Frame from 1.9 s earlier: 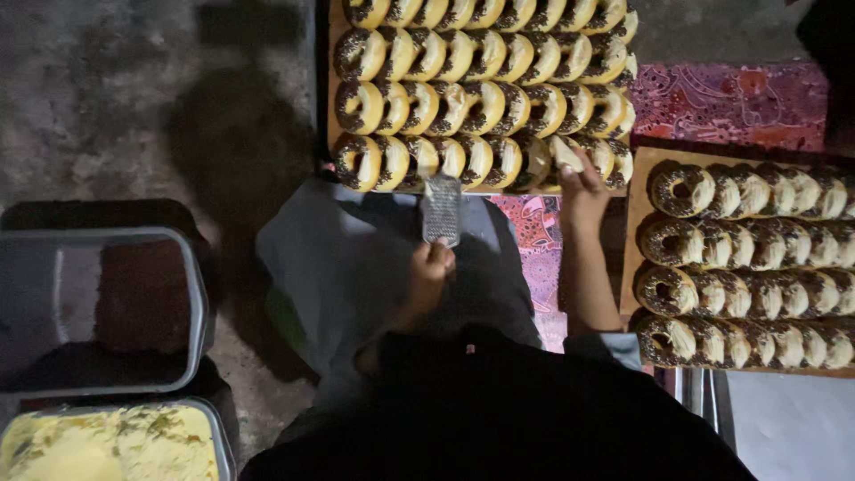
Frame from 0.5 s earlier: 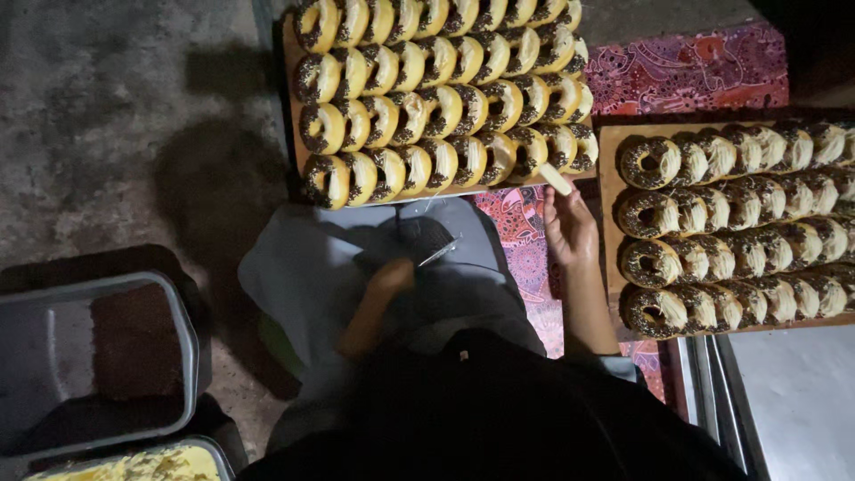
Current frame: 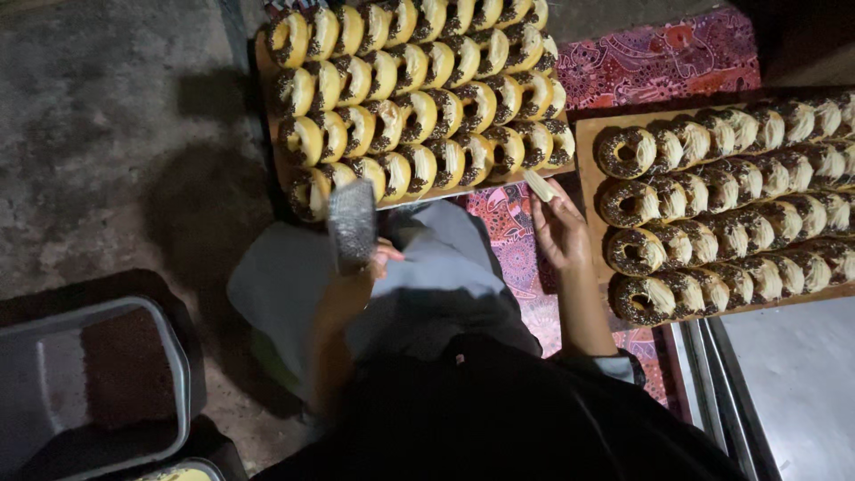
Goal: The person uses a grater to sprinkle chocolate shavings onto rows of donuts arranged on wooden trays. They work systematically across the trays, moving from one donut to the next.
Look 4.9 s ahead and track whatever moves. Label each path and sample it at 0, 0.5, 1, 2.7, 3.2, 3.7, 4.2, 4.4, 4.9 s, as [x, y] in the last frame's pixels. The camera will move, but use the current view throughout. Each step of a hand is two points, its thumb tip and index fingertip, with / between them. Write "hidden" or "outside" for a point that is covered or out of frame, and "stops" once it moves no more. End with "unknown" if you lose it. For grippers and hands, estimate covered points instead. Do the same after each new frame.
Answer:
small metal hand grater: [353, 227] [479, 187] [477, 162] [504, 234] [523, 164] [510, 161] [513, 193] [523, 206] [540, 181]
pale piece of cheese or white chocolate: [538, 186] [529, 173] [486, 145] hidden [541, 140] [522, 146] [521, 145] [521, 144] [593, 90]
left hand: [385, 257]/[396, 260] [484, 217]/[484, 211] [489, 189]/[492, 193] [504, 257]/[504, 275] [524, 191]/[527, 201] [519, 193]/[524, 197] [522, 216]/[526, 221] [529, 229]/[528, 239] [542, 208]/[539, 222]
right hand: [559, 199]/[550, 182] [529, 189]/[534, 167] [491, 163]/[485, 142] [604, 6]/outside [548, 156]/[542, 132] [526, 161]/[520, 143] [516, 151]/[517, 136] [527, 155]/[530, 135] [600, 92]/[641, 40]

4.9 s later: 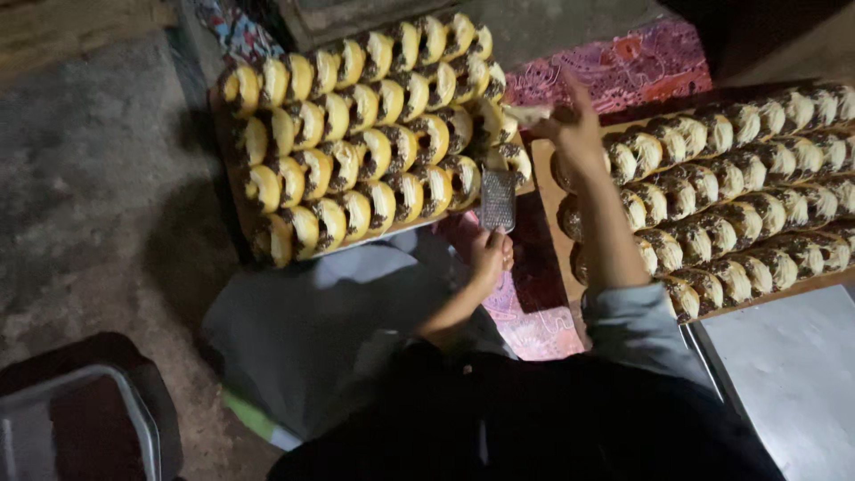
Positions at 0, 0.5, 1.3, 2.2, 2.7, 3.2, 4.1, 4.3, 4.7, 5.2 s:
small metal hand grater: [497, 202] [502, 192] [522, 193] [489, 183] [493, 204] [521, 215] [513, 173] [514, 181] [516, 232] [421, 283]
pale piece of cheese or white chocolate: [526, 115] outside [549, 171] [496, 161] [519, 158] [542, 156] [521, 152] [520, 152] [521, 153] [525, 174]
left hand: [502, 228]/[501, 241] [506, 218]/[510, 226] [520, 224]/[521, 229] [502, 210]/[506, 208] [506, 226]/[510, 234] [524, 239]/[522, 247] [525, 201]/[528, 205] [526, 208]/[531, 210] [520, 252]/[520, 265] [431, 319]/[424, 320]
right hand: [533, 116]/[563, 64] [585, 10]/outside [553, 185]/[560, 172] [503, 172]/[497, 158] [500, 167]/[497, 157] [549, 164]/[549, 155] [531, 161]/[524, 146] [531, 159]/[523, 146] [533, 160]/[536, 148] [547, 191]/[535, 183]

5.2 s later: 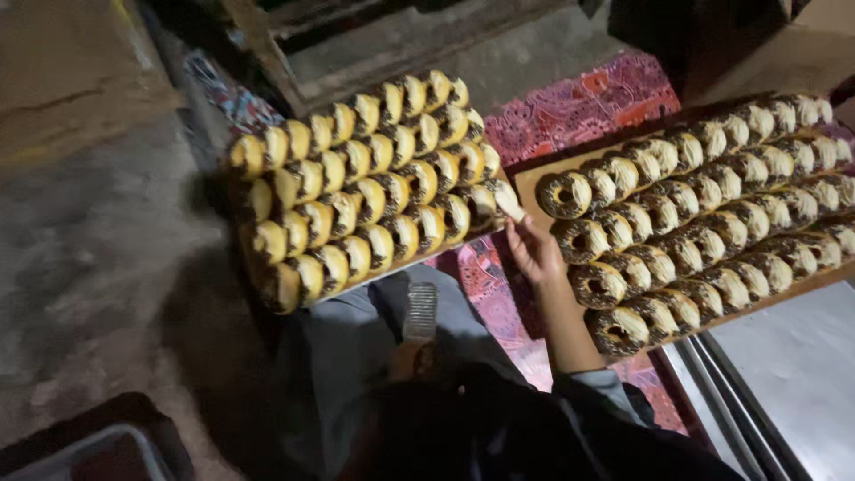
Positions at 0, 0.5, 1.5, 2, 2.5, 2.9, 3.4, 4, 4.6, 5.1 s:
small metal hand grater: [419, 314] [298, 324] [257, 245] [265, 242] [269, 255] [294, 263] [287, 230] [287, 247] [311, 229] [306, 227]
pale piece of cheese or white chocolate: [508, 202] [412, 218] [234, 232] [237, 228] [250, 225] [262, 208] [259, 218] [264, 215] [278, 207] [279, 211]
left hand: [431, 348]/[425, 350] [311, 344]/[324, 337] [270, 268]/[280, 273] [295, 263]/[296, 267] [289, 268]/[300, 278] [308, 289]/[311, 293] [307, 249]/[314, 254] [305, 262]/[316, 269] [329, 252]/[333, 254] [328, 248]/[334, 256]
right hand: [529, 216]/[517, 210] [434, 224]/[423, 216] [251, 244]/[237, 228] [253, 251]/[241, 235] [255, 237]/[253, 232] [270, 213]/[265, 202] [273, 234]/[263, 225] [272, 230]/[262, 221] [290, 212]/[283, 199] [294, 223]/[282, 215]

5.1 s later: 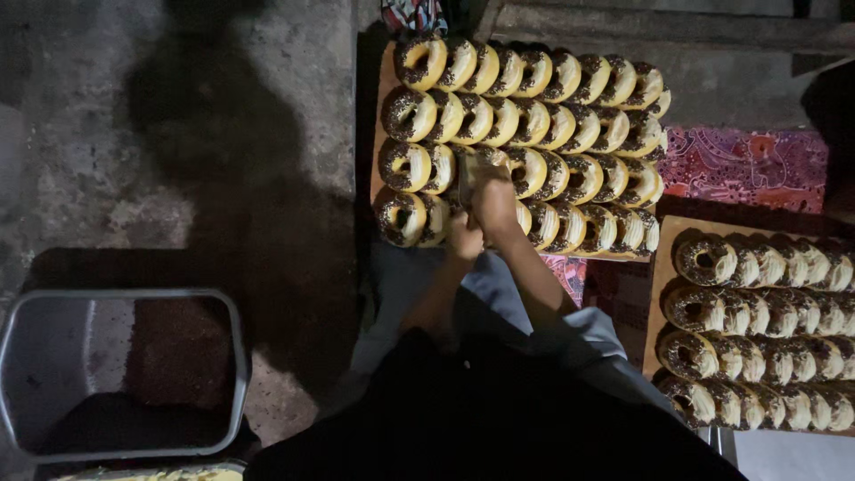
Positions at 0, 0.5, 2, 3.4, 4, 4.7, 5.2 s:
small metal hand grater: [466, 183] [468, 213] [490, 187] [490, 262] [489, 194] [490, 263] [487, 200]
pale piece of cheese or white chocolate: [474, 164] [474, 163] [503, 173] [534, 178] [499, 171] [536, 179] [508, 186]
left hand: [478, 215]/[479, 225] [477, 237]/[478, 256] [499, 221]/[501, 225] [491, 290]/[494, 298] [496, 223]/[495, 236] [483, 289]/[486, 302] [491, 227]/[494, 239]
right hand: [482, 185]/[475, 170] [476, 179]/[470, 164] [500, 197]/[495, 169] [548, 185]/[545, 174] [508, 196]/[506, 179] [555, 183]/[548, 174] [514, 198]/[514, 181]

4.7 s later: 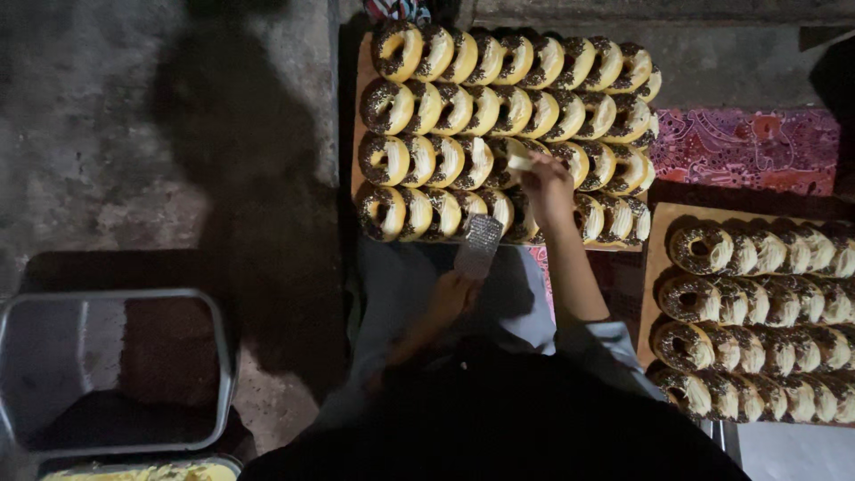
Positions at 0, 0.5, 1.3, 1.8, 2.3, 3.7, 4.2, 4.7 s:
small metal hand grater: [478, 249] [474, 185] [471, 186] [471, 219] [499, 218] [506, 229] [513, 257] [542, 236]
pale piece of cheese or white chocolate: [518, 162] [488, 170] [478, 158] [480, 160] [534, 163] [512, 164] [566, 168] [588, 182]
left hand: [472, 275]/[476, 288] [479, 213]/[483, 225] [481, 217]/[482, 225] [481, 245]/[482, 262] [497, 250]/[504, 260] [512, 254]/[512, 272] [510, 288]/[516, 305] [533, 268]/[537, 281]
right hand: [538, 165]/[531, 156] [495, 182]/[494, 165] [480, 169]/[478, 163] [477, 165]/[478, 163] [550, 170]/[550, 164] [517, 169]/[520, 160] [580, 174]/[574, 169] [603, 188]/[601, 179]

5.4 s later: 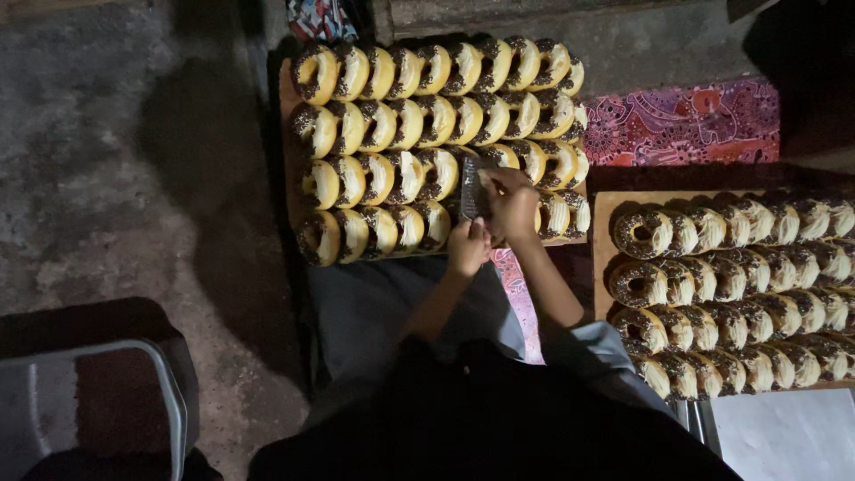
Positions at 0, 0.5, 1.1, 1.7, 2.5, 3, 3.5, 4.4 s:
small metal hand grater: [470, 190] [470, 189] [476, 225] [498, 261] [499, 230] [473, 177] [468, 187] [503, 274]
pale piece of cheese or white chocolate: [486, 176] hidden hidden [563, 164] [542, 198] hidden hidden [562, 176]
left hand: [480, 221]/[483, 234] [480, 221]/[483, 232] [486, 246]/[490, 262] [496, 293]/[498, 305] [499, 259]/[504, 275] [481, 209]/[484, 217] [479, 216]/[482, 216] [499, 305]/[501, 322]
right hand: [491, 179]/[491, 171] [480, 173]/[476, 169] [480, 170]/[475, 169] [573, 175]/[569, 166] [554, 202]/[552, 194] [486, 170]/[483, 164] [477, 165]/[475, 164] [571, 187]/[567, 177]

